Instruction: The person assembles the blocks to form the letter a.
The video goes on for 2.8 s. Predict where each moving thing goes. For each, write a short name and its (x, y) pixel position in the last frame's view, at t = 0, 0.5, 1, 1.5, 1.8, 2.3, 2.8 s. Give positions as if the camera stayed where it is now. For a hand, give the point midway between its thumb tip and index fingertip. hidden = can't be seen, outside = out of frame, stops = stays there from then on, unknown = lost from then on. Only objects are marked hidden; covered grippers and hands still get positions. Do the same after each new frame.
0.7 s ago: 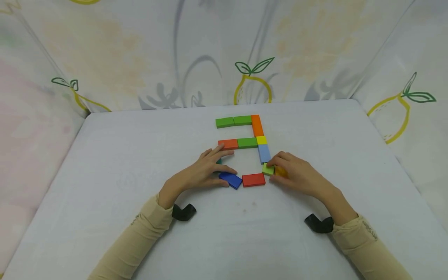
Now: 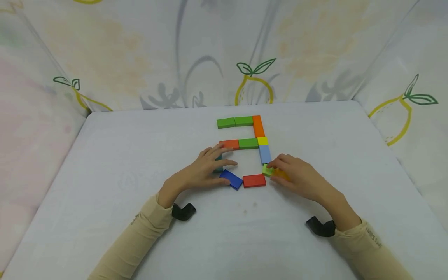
left hand: (228, 176) (224, 179) (224, 179) (224, 179) (225, 179) (219, 162) (213, 162)
right hand: (266, 177) (252, 191) (257, 193) (260, 202) (261, 203) (266, 191) (287, 166)

